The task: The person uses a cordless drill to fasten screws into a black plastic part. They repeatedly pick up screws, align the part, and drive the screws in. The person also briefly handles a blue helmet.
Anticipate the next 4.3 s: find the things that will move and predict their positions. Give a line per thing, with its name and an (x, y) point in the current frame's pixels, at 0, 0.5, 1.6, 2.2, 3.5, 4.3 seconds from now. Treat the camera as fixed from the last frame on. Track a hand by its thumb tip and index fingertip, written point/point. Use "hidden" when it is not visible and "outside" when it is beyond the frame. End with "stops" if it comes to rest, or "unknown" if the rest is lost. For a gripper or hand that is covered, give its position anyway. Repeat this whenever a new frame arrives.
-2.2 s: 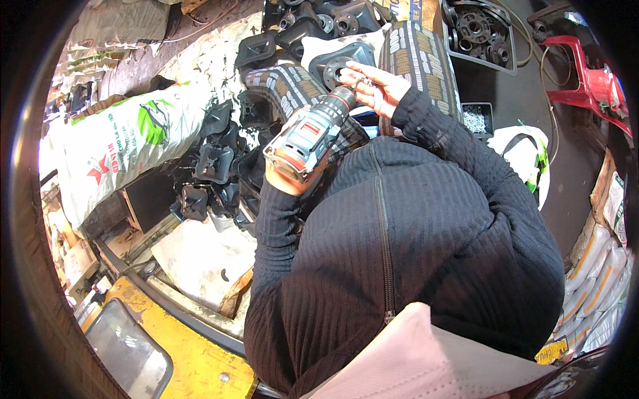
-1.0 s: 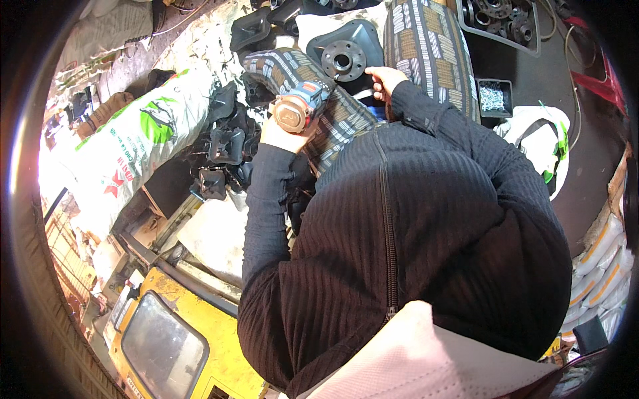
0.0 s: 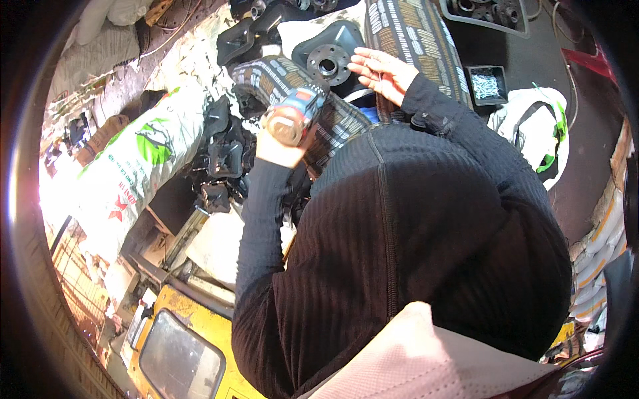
blue and red cordless drill: (293, 115) (297, 144) (287, 145) (297, 107) (312, 115) (341, 143)
handful of small silver screws: (379, 77) (371, 91) hidden hidden (406, 55) (376, 69)
left hand: (316, 131)/(295, 107) (322, 163)/(307, 137) (304, 165)/(297, 145) (316, 125)/(295, 101) (331, 133)/(331, 110) (349, 158)/(322, 112)
right hand: (370, 61)/(356, 54) (363, 78)/(344, 70) (351, 74)/(343, 80) (362, 65)/(352, 71) (398, 38)/(400, 34) (371, 55)/(374, 51)

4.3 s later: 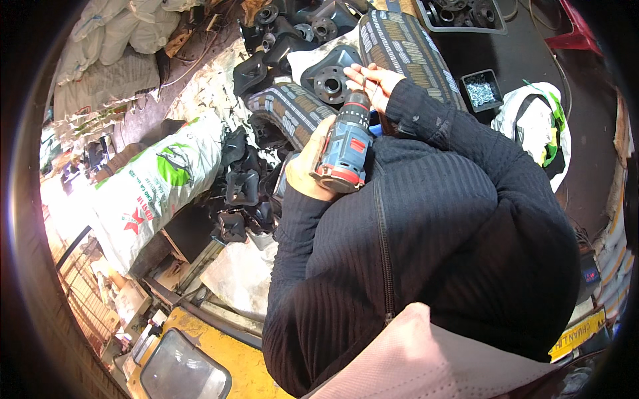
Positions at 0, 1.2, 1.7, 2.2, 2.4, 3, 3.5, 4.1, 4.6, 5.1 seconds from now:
blue and red cordless drill: (346, 148) (301, 105) (303, 105) (315, 109) (339, 169) (346, 173) stops
black square plastic part: hidden hidden hidden hidden hidden hidden hidden (240, 148) (322, 81) (337, 83)
left hand: (355, 161)/(327, 119) (312, 122)/(297, 104) (311, 122)/(301, 95) (326, 128)/(300, 102) (347, 180)/(324, 150) (326, 195)/(312, 172) (279, 122)/(272, 121) (243, 154)/(248, 159) (308, 89)/(297, 89) (328, 91)/(317, 82)
right hand: (368, 72)/(370, 67) (341, 93)/(347, 108) (342, 97)/(347, 111) (344, 85)/(349, 95) (332, 67)/(340, 76) (277, 100)/(283, 100) (439, 42)/(438, 47) (496, 96)/(499, 94) (470, 30)/(472, 28) outside

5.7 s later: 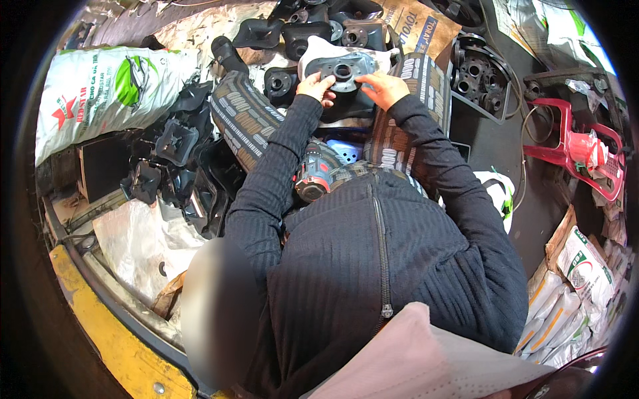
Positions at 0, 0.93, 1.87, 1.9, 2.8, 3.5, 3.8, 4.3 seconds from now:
blue and red cordless drill: (313, 175) (313, 175) (297, 154) (296, 152) (281, 109) (283, 64) (291, 57) (290, 56)
handful of small silver screws: hidden (391, 107) (358, 109) (358, 108) hidden hidden hidden hidden
left hand: (335, 75)/(331, 75) (298, 150)/(296, 126) (315, 171)/(306, 141) (314, 169)/(307, 142) (294, 134)/(279, 112) (285, 92)/(279, 76) (292, 86)/(287, 76) (291, 85)/(284, 78)
right hand: (366, 91)/(362, 81) (386, 93)/(379, 81) (361, 94)/(356, 83) (361, 93)/(355, 83) (364, 91)/(359, 91) (344, 75)/(341, 79) (340, 74)/(337, 81) (336, 75)/(339, 81)

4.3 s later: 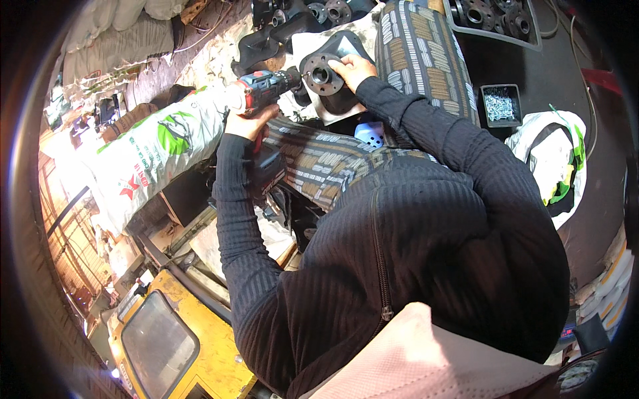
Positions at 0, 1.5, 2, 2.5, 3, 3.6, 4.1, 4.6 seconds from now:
blue and red cordless drill: (258, 91) (263, 119) (294, 150) (290, 150) (284, 115) (297, 97) (307, 95) (313, 95)
left hand: (277, 110)/(270, 104) (289, 137)/(277, 118) (316, 171)/(307, 152) (310, 173)/(304, 150) (303, 136)/(290, 115) (303, 114)/(297, 101) (304, 120)/(297, 101) (311, 120)/(313, 101)
right hand: (328, 65)/(340, 66) (359, 67)/(358, 59) (371, 97)/(347, 58) (375, 112)/(322, 87) (345, 61)/(348, 48) (342, 68)/(344, 64) (339, 66)/(347, 66) (333, 68)/(337, 64)

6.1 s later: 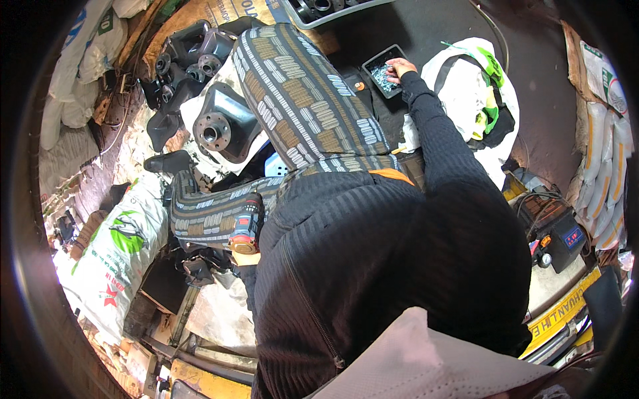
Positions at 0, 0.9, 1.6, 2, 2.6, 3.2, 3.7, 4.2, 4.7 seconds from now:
blue and red cordless drill: (247, 223) (214, 235) (207, 236) (210, 234) (206, 232) (198, 193) (200, 186) (202, 180) (203, 181)
handful of small silver screws: (390, 74) (278, 103) (236, 147) (236, 146) (229, 145) (217, 93) (213, 103) stops
left hand: (257, 245)/(243, 229) (237, 235)/(220, 231) (229, 235)/(215, 227) (232, 239)/(219, 232) (226, 238)/(213, 228) (215, 205)/(197, 194) (209, 200)/(197, 188) (213, 192)/(199, 179) (214, 196)/(202, 181)
right hand: (391, 64)/(386, 63) (272, 77)/(260, 89) (221, 138)/(216, 145) (219, 137)/(216, 146) (220, 138)/(219, 146) (215, 99)/(216, 98) (211, 108)/(211, 104) stops

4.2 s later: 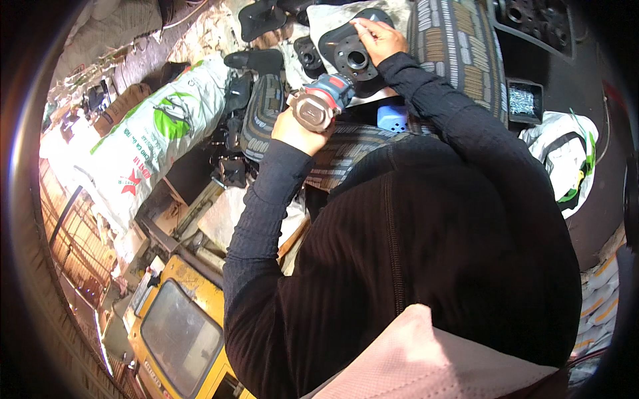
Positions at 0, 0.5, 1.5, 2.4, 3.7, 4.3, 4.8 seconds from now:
blue and red cordless drill: (321, 101) (314, 100) (327, 116) (316, 102) (319, 62) (358, 163) (350, 164)
black square plastic part: (357, 53) (356, 52) (361, 45) (361, 45) (365, 52) (295, 44) hidden
blue plastic stool with white cover: (329, 20) (329, 20) (329, 20) (329, 20) (329, 20) (329, 20) (381, 46)
handful of small silver screws: (356, 24) (356, 24) (383, 60) (369, 55) hidden hidden hidden
left hand: (331, 121)/(317, 98) (322, 121)/(312, 98) (356, 135)/(342, 115) (337, 120)/(323, 98) (328, 83)/(317, 65) (351, 190)/(335, 154) (353, 45)/(334, 39)
right hand: (358, 30)/(357, 22) (358, 30)/(355, 22) (382, 37)/(364, 42) (377, 52)/(363, 56) (368, 55)/(374, 58) (277, 13)/(281, 15) (431, 15)/(436, 15)

